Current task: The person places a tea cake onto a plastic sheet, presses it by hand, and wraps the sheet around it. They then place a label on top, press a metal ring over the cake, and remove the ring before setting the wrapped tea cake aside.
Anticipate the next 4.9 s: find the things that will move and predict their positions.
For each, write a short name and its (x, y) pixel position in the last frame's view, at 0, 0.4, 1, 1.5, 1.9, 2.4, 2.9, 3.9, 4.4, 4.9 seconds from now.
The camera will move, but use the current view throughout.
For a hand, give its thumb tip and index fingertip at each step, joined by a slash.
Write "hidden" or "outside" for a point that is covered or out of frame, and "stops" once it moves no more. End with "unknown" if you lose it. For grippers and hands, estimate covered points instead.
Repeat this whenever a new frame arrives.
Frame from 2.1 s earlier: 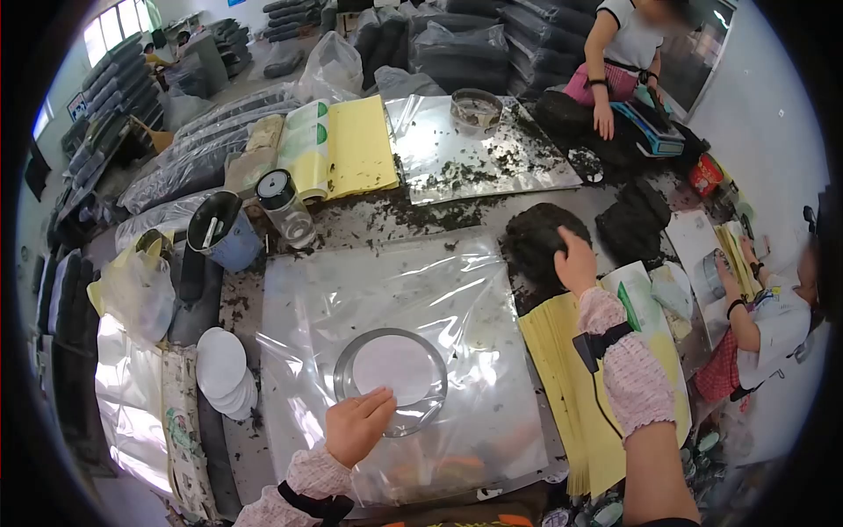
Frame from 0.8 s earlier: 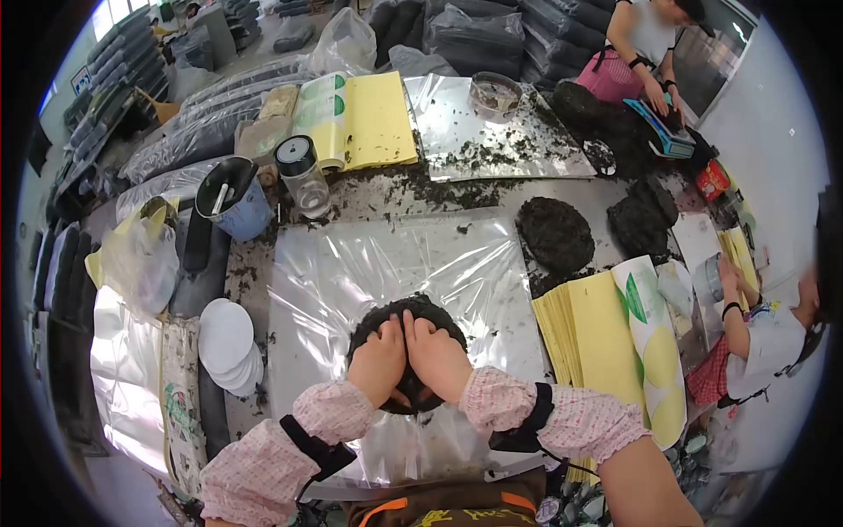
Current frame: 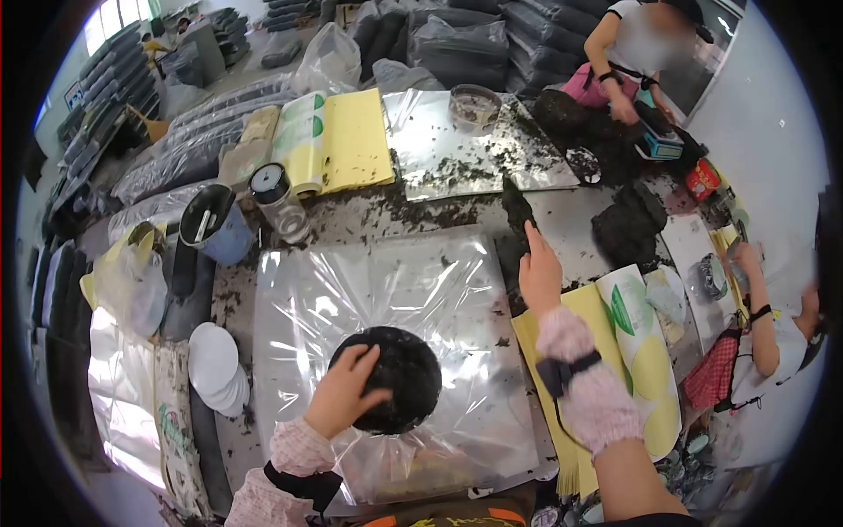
dark round tea cake: (518, 213) (377, 379) (384, 382) (387, 385) (387, 385) (393, 385) (397, 388) (394, 388) (390, 392) (400, 390)
clear plastic sheet: (390, 366) (390, 366) (390, 366) (386, 375) (388, 379) (395, 364) (394, 385) (392, 388) (389, 390) (400, 389)
round green label: hidden hidden hidden hidden hidden hidden hidden (632, 302) (404, 387) (397, 391)
left hand: (379, 397)/(367, 346) (342, 372)/(335, 344) (386, 391)/(403, 353) (275, 428)/(273, 422) (350, 434)/(336, 409) (390, 416)/(348, 367) (395, 399)/(376, 372) (428, 415)/(404, 362) (423, 412)/(418, 374) (377, 403)/(366, 351)
right hand: (520, 263)/(520, 237) (381, 426)/(372, 367) (367, 422)/(370, 376) (499, 396)/(502, 375) (459, 416)/(476, 356) (404, 406)/(394, 379) (404, 392)/(396, 382) (626, 320)/(627, 311) (428, 430)/(438, 375) (373, 425)/(368, 370)

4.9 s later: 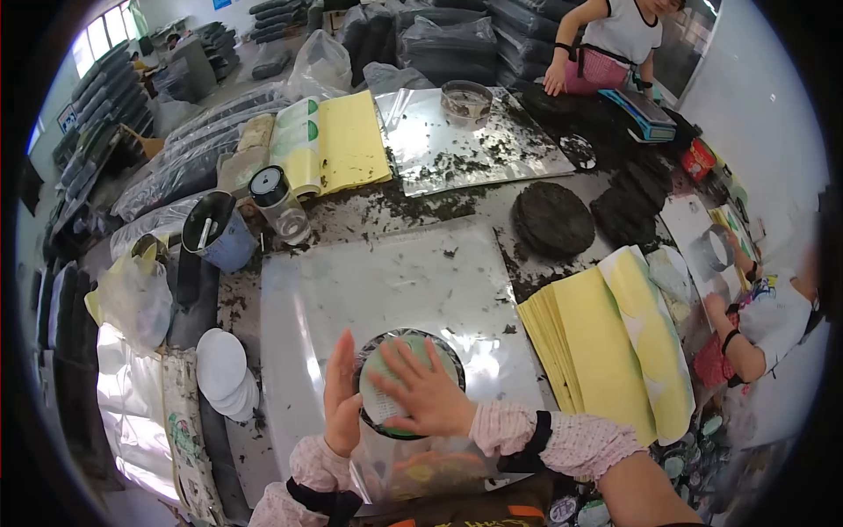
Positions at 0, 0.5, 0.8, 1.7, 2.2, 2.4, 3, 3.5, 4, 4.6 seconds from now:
dark round tea cake: (553, 216) (553, 216) (553, 216) (553, 216) (553, 216) (553, 216) (553, 216) (553, 216) (542, 227) (380, 362)
metal ring: (410, 383) (410, 383) (408, 384) (387, 446) (387, 433) (386, 434) (375, 402) (382, 367) stops
clear plastic sheet: hidden hidden hidden (366, 391) (371, 386) (378, 385) (368, 390) (394, 360) stops
left hand: (386, 394)/(373, 342) (434, 398)/(433, 355) (363, 393)/(350, 370) (299, 456)/(296, 451) (307, 488)/(298, 481) (312, 496)/(304, 489) (306, 497)/(308, 494) (230, 384)/(229, 378) (213, 377)/(216, 388) (368, 439)/(364, 426)
right hand: (384, 418)/(376, 362) (395, 417)/(378, 380) (388, 421)/(380, 370) (429, 456)/(425, 413) (424, 474)/(432, 455) (426, 475)/(434, 457) (407, 458)/(403, 424) (531, 401)/(523, 383) (537, 243)/(539, 224) (411, 428)/(383, 400)

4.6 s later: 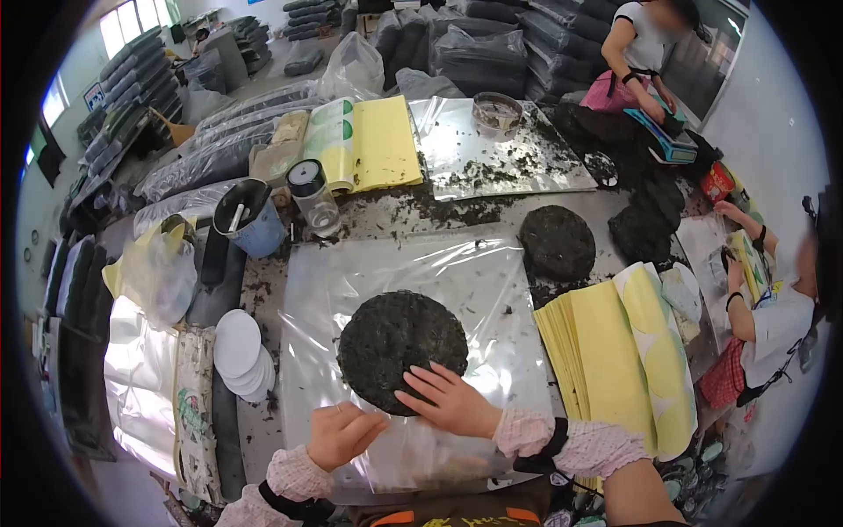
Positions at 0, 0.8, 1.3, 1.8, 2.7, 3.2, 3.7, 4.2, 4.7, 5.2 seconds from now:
dark round tea cake: (557, 242) (557, 242) (557, 242) (627, 250) (408, 355) (404, 358) (405, 353) (405, 353) (401, 355) (408, 358)
clear plastic sheet: (411, 362) (411, 362) (411, 362) (411, 362) (411, 362) (411, 362) (408, 358) (406, 352) (410, 334) (408, 358)
left hand: (382, 425)/(380, 411) (394, 392)/(391, 325) (425, 381)/(415, 338) (425, 376)/(413, 336) (371, 351)/(379, 329) (410, 386)/(426, 331) (305, 395)/(301, 379) (402, 391)/(389, 361) (421, 359)/(402, 331) (409, 358)/(402, 320)
right hand: (424, 418)/(402, 387) (415, 372)/(408, 323) (539, 284)/(545, 277) (617, 267)/(625, 249) (386, 402)/(384, 339) (394, 397)/(402, 361) (521, 374)/(521, 347) (446, 392)/(468, 321) (439, 354)/(429, 328) (408, 363)/(399, 339)

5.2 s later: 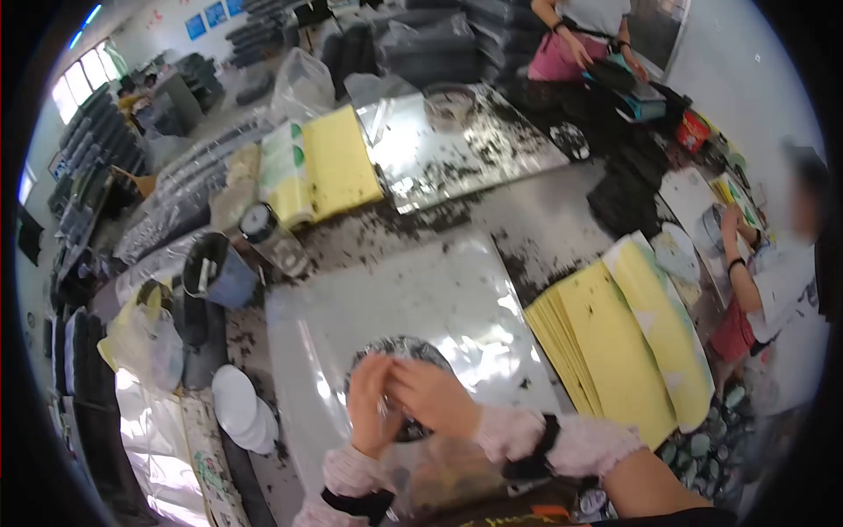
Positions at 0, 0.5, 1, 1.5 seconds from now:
yellow label backing sheet: (661, 327) (661, 327) (628, 361) (614, 363)
left hand: (398, 392)/(382, 357) (423, 409)/(401, 364) stops
right hand: (398, 399)/(383, 377) (467, 371)/(471, 361) (637, 350)/(637, 354) (657, 404)/(665, 390)

